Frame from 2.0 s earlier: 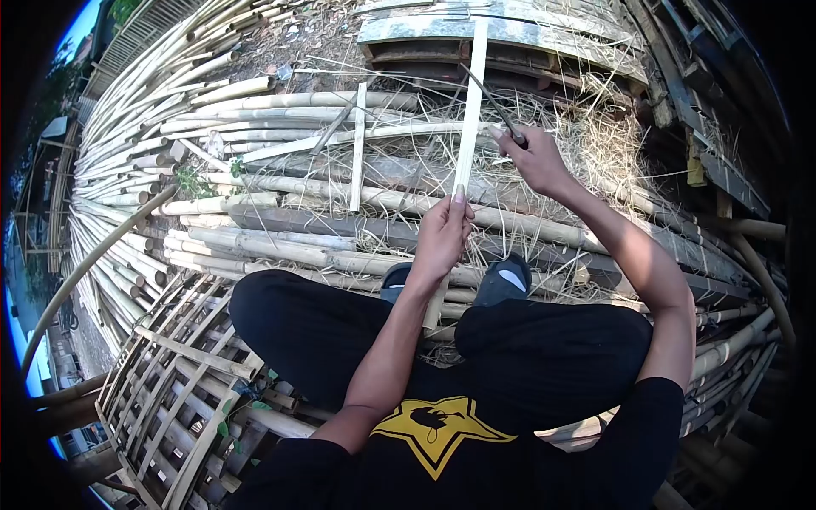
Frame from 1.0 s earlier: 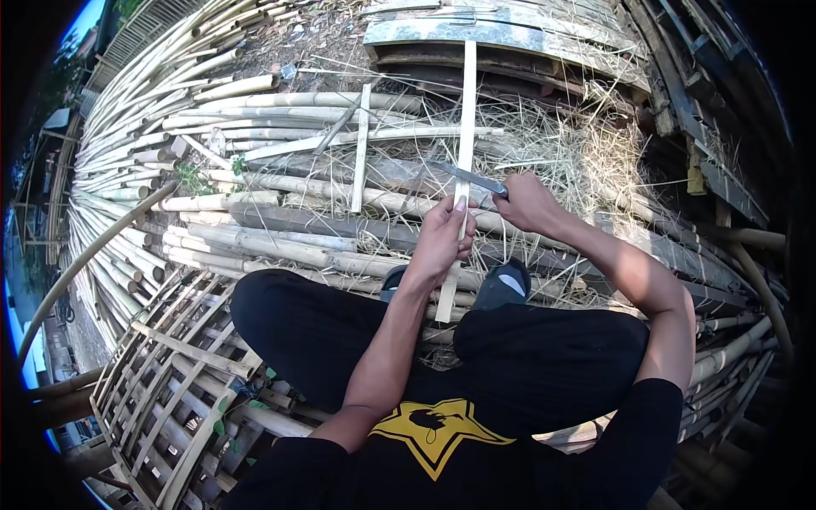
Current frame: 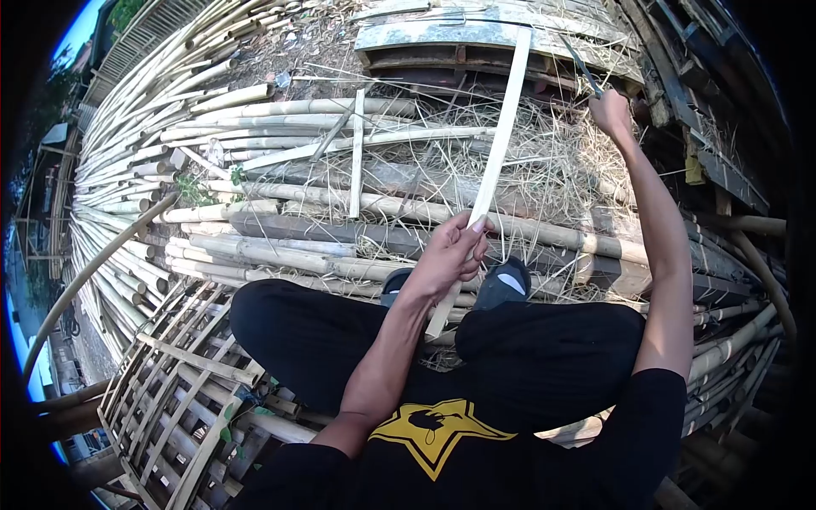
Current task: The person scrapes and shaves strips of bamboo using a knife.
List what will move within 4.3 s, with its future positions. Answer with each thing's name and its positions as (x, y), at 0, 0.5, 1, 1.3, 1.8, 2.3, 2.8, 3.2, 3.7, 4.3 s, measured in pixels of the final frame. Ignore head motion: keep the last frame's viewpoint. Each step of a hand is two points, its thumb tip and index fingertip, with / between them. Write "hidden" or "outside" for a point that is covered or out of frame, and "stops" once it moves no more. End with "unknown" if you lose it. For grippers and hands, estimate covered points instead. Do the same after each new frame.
long flat bamboo strip: (488, 185) (493, 187) (457, 199) (456, 202) (455, 196) (464, 197) (453, 194) (457, 191) (454, 195) (455, 202)
knife with black handle: (589, 76) (541, 90) (487, 124) (476, 175) (477, 173) (598, 61) (471, 158) (490, 133) (544, 88) (516, 105)
left hand: (482, 223)/(492, 230) (485, 218)/(495, 226) (462, 198)/(471, 210) (458, 196)/(471, 213) (457, 191)/(468, 210) (461, 197)/(472, 218) (453, 193)/(465, 212) (461, 185)/(468, 205) (460, 189)/(468, 207) (456, 196)/(452, 208)
right hand: (593, 99)/(600, 107) (515, 102)/(529, 121) (482, 144)/(499, 159) (494, 183)/(502, 186) (502, 170)/(506, 169) (603, 89)/(609, 96) (496, 167)/(504, 169) (518, 138)/(523, 134) (554, 115)/(566, 131) (542, 124)/(553, 125)

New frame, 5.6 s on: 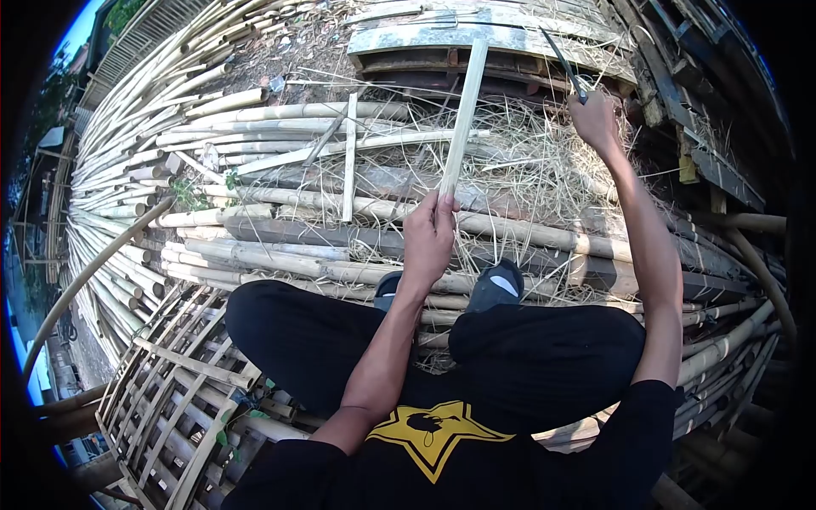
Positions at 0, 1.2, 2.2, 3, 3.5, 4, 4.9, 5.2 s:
long flat bamboo strip: (446, 194) (450, 194) (427, 170) (479, 170) (511, 148) (449, 135) (461, 140) (479, 146)
knife with black handle: (570, 74) (470, 156) (486, 96) (458, 162) (462, 176) (462, 151) (465, 179) (507, 107)
left hand: (450, 195)/(456, 211) (453, 194)/(460, 212) (433, 189)/(448, 191) (406, 185)/(440, 182) (474, 223)/(486, 221) (447, 200)/(456, 211) (456, 204)/(462, 218) (470, 214)/(473, 229)
right hand: (571, 97)/(578, 111) (498, 167)/(508, 171) (459, 116)/(447, 128) (475, 177)/(480, 156) (490, 196)/(503, 167) (476, 168)/(494, 170) (490, 187)/(501, 185) (527, 137)/(534, 140)

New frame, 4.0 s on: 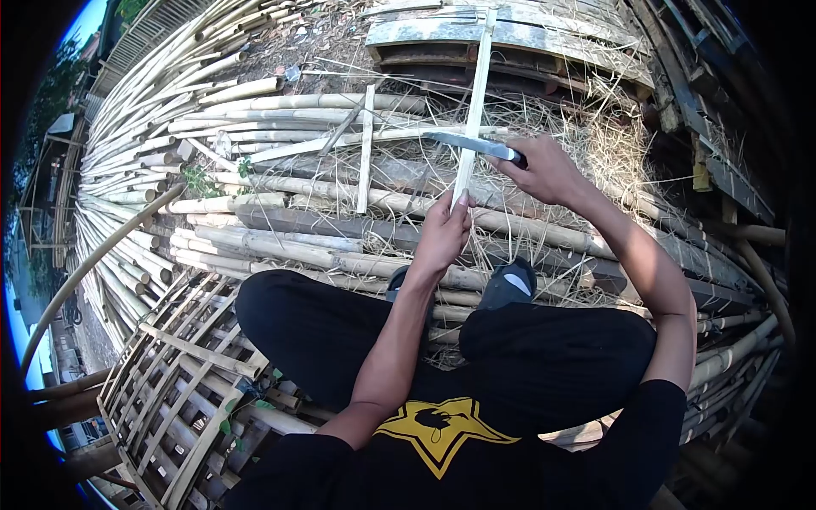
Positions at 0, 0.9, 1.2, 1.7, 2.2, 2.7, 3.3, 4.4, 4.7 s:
long flat bamboo strip: (472, 130) (484, 136) (502, 143) (496, 135) (480, 139) (488, 151) (530, 177) (520, 204) (516, 206)
knife with black handle: (485, 147) (484, 175) (528, 106) (519, 122) (491, 180) (484, 181) (556, 123) (573, 130) (580, 146)
left hand: (467, 196)/(476, 207) (477, 199)/(482, 214) (490, 211)/(493, 225) (491, 208)/(497, 215) (471, 207)/(469, 212) (474, 209)/(471, 218) (506, 229)/(498, 237) (479, 269)/(474, 276) (474, 270)/(469, 274)
right hand: (498, 165)/(516, 168) (510, 184)/(520, 183) (547, 136)/(554, 140) (521, 145)/(542, 162) (502, 197)/(521, 200) (511, 187)/(521, 184) (576, 132)/(583, 132) (582, 145)/(588, 149) (571, 159)/(584, 164)

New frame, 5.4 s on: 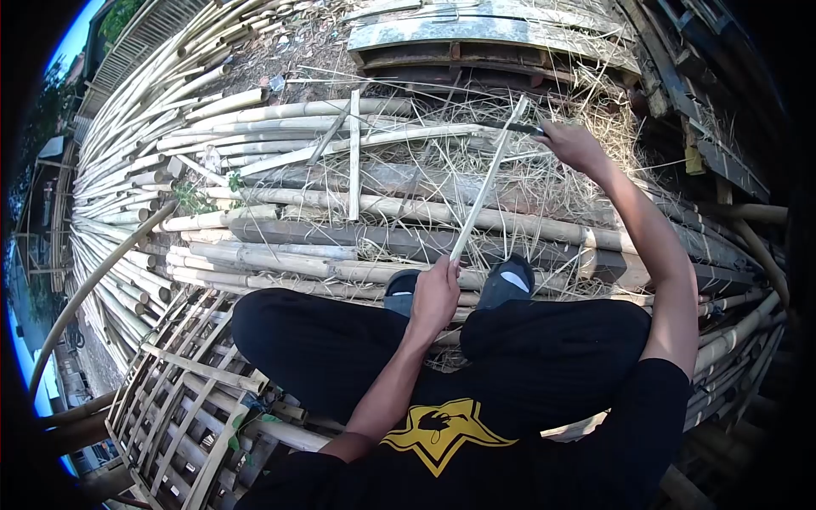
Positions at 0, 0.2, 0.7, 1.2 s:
knife with black handle: (523, 129) (629, 74) (571, 94) (493, 176)
right hand: (538, 137)/(549, 131) (635, 86)/(642, 97) (580, 106)/(590, 118) (513, 185)/(524, 172)

